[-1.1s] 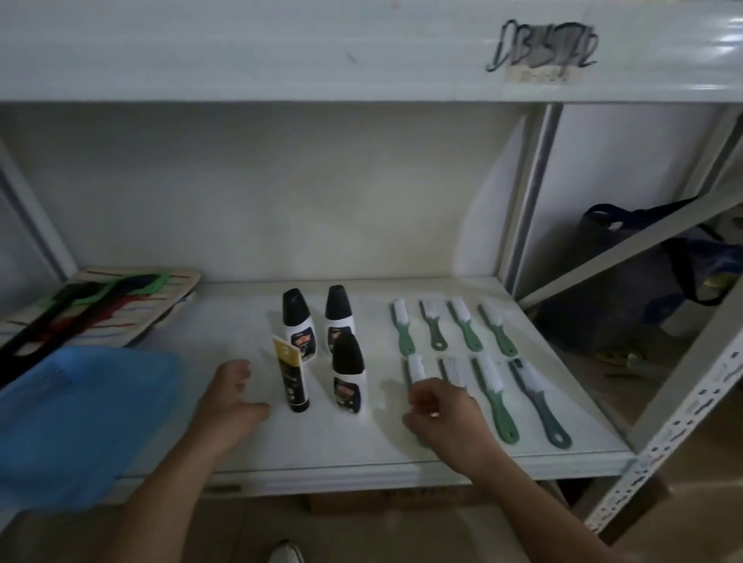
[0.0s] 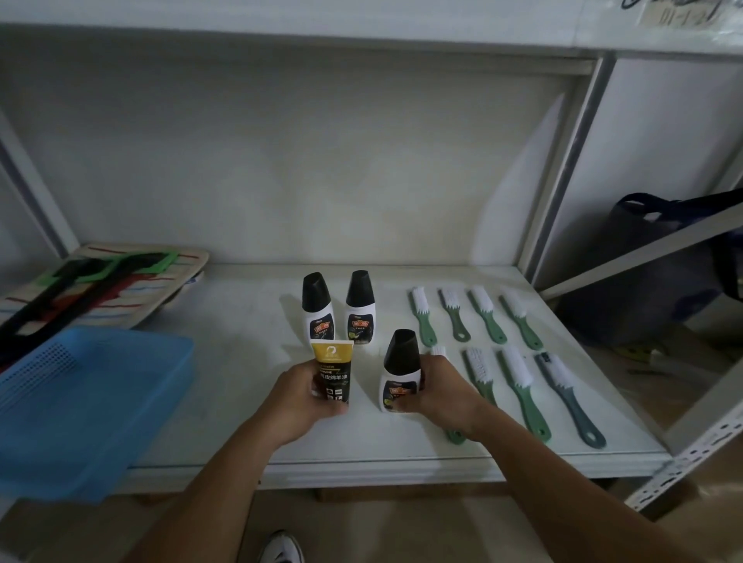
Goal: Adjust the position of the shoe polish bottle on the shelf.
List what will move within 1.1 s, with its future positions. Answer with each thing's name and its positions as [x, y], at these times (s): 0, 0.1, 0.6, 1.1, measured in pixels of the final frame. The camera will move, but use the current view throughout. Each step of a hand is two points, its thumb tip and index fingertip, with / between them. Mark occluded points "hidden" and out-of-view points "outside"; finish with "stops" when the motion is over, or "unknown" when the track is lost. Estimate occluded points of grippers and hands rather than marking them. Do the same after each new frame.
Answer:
white shoe polish bottle with black cap: [318, 309] [318, 309] [318, 309] [344, 314]
white shoe polish bottle with black cap: [360, 308] [360, 308] [360, 308] [393, 311]
left hand: [347, 408]/[343, 384] [348, 408]/[343, 383] [317, 362]/[301, 327] [343, 349]/[351, 330]
right hand: [393, 408]/[390, 380] [400, 409]/[392, 378] [387, 334]/[383, 305] [393, 332]/[388, 315]

